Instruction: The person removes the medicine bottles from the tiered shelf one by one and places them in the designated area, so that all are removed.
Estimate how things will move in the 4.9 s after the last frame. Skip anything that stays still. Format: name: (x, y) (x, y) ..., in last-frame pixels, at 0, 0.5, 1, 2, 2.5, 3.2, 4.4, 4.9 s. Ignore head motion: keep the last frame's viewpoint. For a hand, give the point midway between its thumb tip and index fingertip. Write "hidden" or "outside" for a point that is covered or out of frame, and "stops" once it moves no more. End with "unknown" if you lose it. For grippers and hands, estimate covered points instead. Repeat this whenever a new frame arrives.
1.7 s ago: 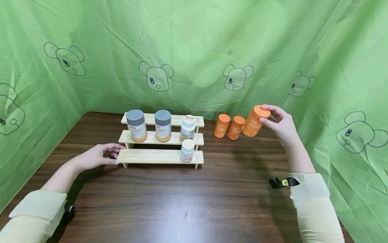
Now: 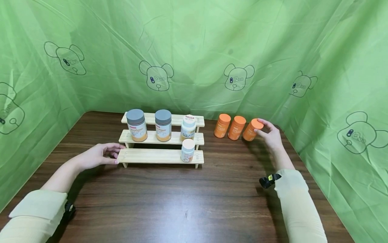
right hand: (257, 124) (256, 124) (255, 123) (258, 116) (256, 113) (245, 112) (207, 121) (195, 125)

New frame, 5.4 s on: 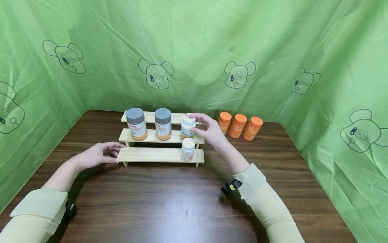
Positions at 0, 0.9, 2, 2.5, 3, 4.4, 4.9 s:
white bottle with gold label: (189, 126) (189, 127) (199, 125) (210, 127) (219, 129) (223, 136) (223, 137)
right hand: (189, 122) (190, 123) (201, 119) (213, 121) (223, 123) (227, 130) (225, 131)

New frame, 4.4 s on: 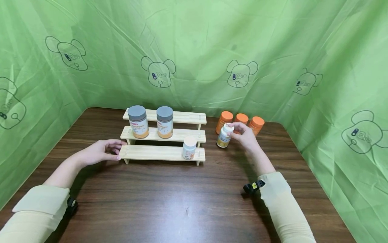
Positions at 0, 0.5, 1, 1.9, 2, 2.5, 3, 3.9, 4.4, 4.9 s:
right hand: (228, 130) (227, 131) (227, 131) (231, 125) (231, 123) (228, 121) (217, 118) (186, 122) (172, 119) (164, 117)

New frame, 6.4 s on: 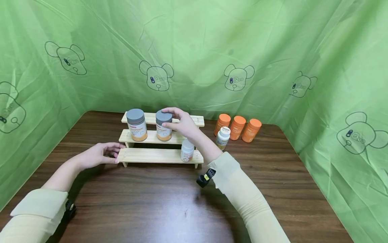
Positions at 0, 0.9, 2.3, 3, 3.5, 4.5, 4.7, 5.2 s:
gray-capped bottle: (164, 125) (170, 121) (204, 116) (228, 121) (237, 127) (242, 135) (241, 136) (240, 138)
right hand: (160, 117) (167, 111) (205, 106) (232, 112) (241, 120) (245, 128) (245, 129) (243, 130)

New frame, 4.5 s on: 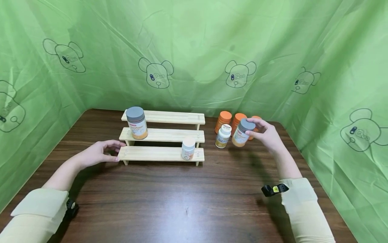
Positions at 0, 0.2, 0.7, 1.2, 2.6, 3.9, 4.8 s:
gray-capped bottle: (243, 133) (243, 134) (241, 136) (240, 140) stops
right hand: (247, 126) (246, 127) (244, 128) (242, 133) (244, 122) (208, 111) (167, 109)

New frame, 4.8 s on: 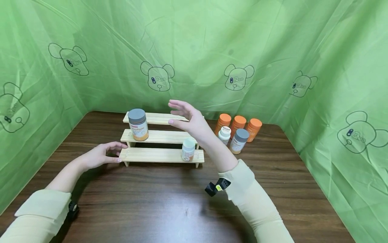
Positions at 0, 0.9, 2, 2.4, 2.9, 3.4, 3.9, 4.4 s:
wide gray-capped bottle: (138, 125) (138, 125) (138, 125) (140, 125) (144, 126) (147, 123) (153, 119) (163, 118)
right hand: (168, 110) (141, 111) (134, 116) (136, 116) (139, 115) (144, 111) (150, 107) (161, 105)

